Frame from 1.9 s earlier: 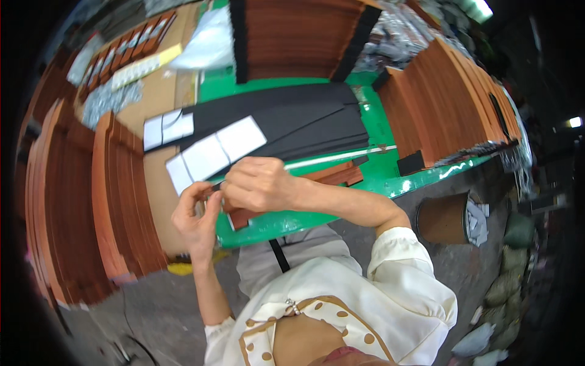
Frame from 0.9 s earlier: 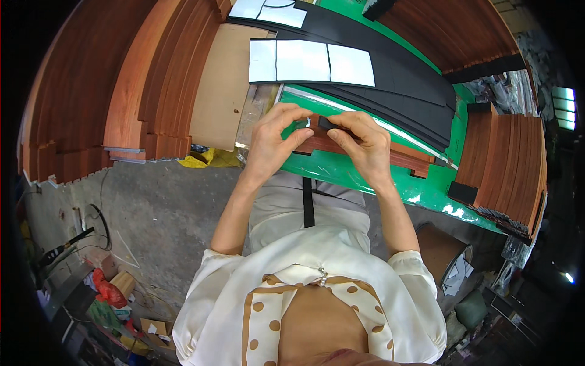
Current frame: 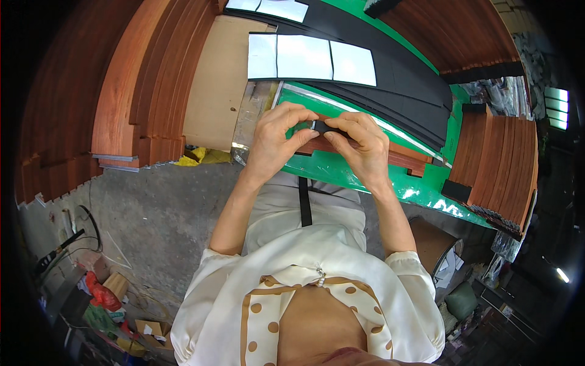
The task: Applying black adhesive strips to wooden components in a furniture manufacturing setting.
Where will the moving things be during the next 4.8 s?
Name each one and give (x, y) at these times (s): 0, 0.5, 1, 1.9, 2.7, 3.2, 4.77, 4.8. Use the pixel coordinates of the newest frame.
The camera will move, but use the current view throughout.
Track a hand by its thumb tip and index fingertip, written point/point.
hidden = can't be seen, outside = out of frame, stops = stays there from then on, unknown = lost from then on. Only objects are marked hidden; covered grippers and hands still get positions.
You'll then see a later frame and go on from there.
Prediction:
notched reddish wooden board: (366, 145) (368, 145) (368, 145) (384, 145) (365, 136) stops
notched reddish wooden board: (118, 75) (118, 75) (118, 75) (118, 75) (118, 75) (148, 30) (367, 151) (366, 149)
short black adhesive pad: (322, 127) (322, 127) (324, 126) (301, 121) hidden hidden hidden hidden
right hand: (329, 135)/(331, 122) (328, 136)/(332, 124) (333, 136)/(334, 121) (437, 155)/(432, 156) (423, 164)/(429, 156) (435, 163)/(435, 157) (392, 158)/(396, 143) (394, 155)/(398, 141)

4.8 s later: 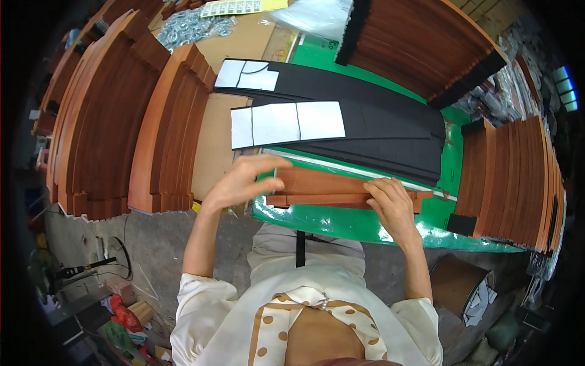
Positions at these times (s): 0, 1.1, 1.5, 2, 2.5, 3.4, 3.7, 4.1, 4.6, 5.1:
short black adhesive pad: hidden hidden (281, 87) (320, 219) (398, 231) (283, 202) (277, 202) stops
left hand: (285, 186)/(287, 164) (292, 109)/(288, 96) (265, 87)/(265, 78) (304, 221)/(307, 214) (377, 231)/(387, 206) (270, 203)/(262, 186) (277, 203)/(271, 186) (279, 204)/(273, 189) unknown
right hand: (368, 199)/(368, 184) (287, 66)/(290, 66) (291, 78)/(292, 86) (324, 228)/(324, 214) (392, 235)/(394, 224) (296, 207)/(294, 192) (295, 204)/(290, 191) stops

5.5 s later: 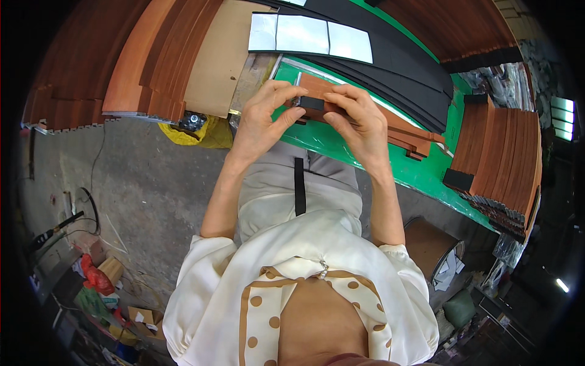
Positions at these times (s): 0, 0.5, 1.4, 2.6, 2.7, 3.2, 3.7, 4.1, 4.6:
black adhesive foam strip: hidden hidden hidden hidden hidden (372, 66) (393, 65) (437, 80) (430, 149)
left hand: (303, 112)/(302, 92) (304, 106)/(301, 92) (296, 105)/(307, 84) (325, 65)/(336, 63) (325, 65)/(335, 63) (320, 67)/(333, 64) (326, 64)/(336, 63) (397, 78)/(404, 61) (421, 149)/(417, 147)
right hand: (328, 115)/(331, 95) (321, 111)/(324, 100) (388, 85)/(388, 67) (380, 76)/(372, 62) (381, 76)/(372, 64) (379, 77)/(366, 62) (390, 72)/(392, 63) (444, 84)/(447, 84) (443, 158)/(450, 144)

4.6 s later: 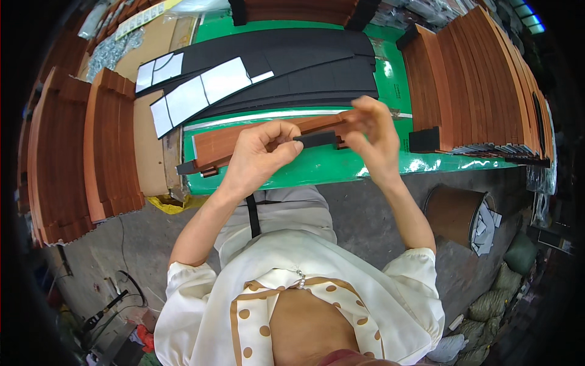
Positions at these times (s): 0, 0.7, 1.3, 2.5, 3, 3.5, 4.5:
notched reddish wooden board: (288, 132) (288, 132) (274, 146) (276, 145) (276, 145) (276, 146) (270, 149)
black adhesive foam strip: (315, 140) (363, 151) (353, 125) (352, 124) (351, 124) (351, 125) hidden
left hand: (298, 148)/(297, 147) (328, 142)/(326, 119) (337, 136)/(336, 123) (341, 134)/(337, 122) (340, 132)/(338, 122) (339, 132)/(337, 122) (336, 135)/(343, 126)
right hand: (337, 141)/(343, 118) (368, 158)/(370, 146) (362, 131)/(361, 118) (361, 130)/(359, 116) (365, 126)/(365, 116) (364, 127)/(364, 116) (353, 118)/(357, 111)

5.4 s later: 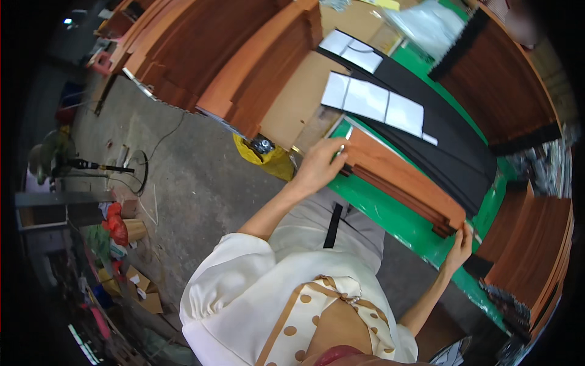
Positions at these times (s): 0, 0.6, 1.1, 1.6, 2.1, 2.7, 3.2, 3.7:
notched reddish wooden board: (402, 181) (434, 205) stops
notched reddish wooden board: (245, 55) (256, 48) (405, 191) (401, 185) (399, 197) stops
black adhesive foam strip: hidden hidden hidden hidden (429, 133) (440, 128) (489, 209) (455, 251)
left hand: (343, 153)/(344, 143) (255, 71)/(244, 51) (383, 196)/(391, 175) (363, 146)/(370, 135) (398, 144)/(410, 140) (387, 139)/(403, 142) (449, 190)/(456, 183) (447, 246)/(453, 242)
right hand: (461, 232)/(463, 224) (472, 223)/(472, 215) (417, 196)/(421, 181) (419, 197)/(426, 177) (432, 140)/(434, 137) (445, 129)/(441, 131) (491, 206)/(487, 198) (454, 255)/(460, 246)

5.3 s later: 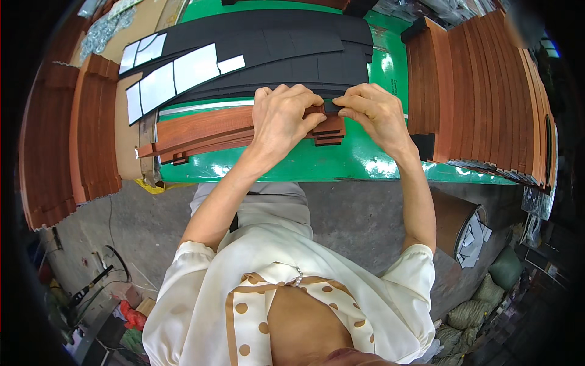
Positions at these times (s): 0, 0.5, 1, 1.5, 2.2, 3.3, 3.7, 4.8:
notched reddish wooden board: (239, 123) (239, 122) (240, 122) (240, 123) (241, 122) (242, 122) (242, 122) (281, 119)
black adhesive foam strip: (333, 107) (332, 109) (331, 109) (330, 110) (338, 107) (338, 107) (338, 106) (357, 105)
left hand: (320, 118)/(315, 107) (322, 118)/(316, 108) (320, 118)/(316, 103) (324, 118)/(319, 105) (323, 116)/(320, 103) (321, 117)/(324, 103) (322, 116)/(324, 102) (205, 145)/(206, 135)
right hand: (343, 113)/(341, 101) (342, 114)/(341, 102) (341, 113)/(340, 102) (341, 114)/(340, 103) (353, 112)/(354, 100) (352, 110)/(354, 100) (352, 109)/(353, 100) (387, 98)/(385, 88)

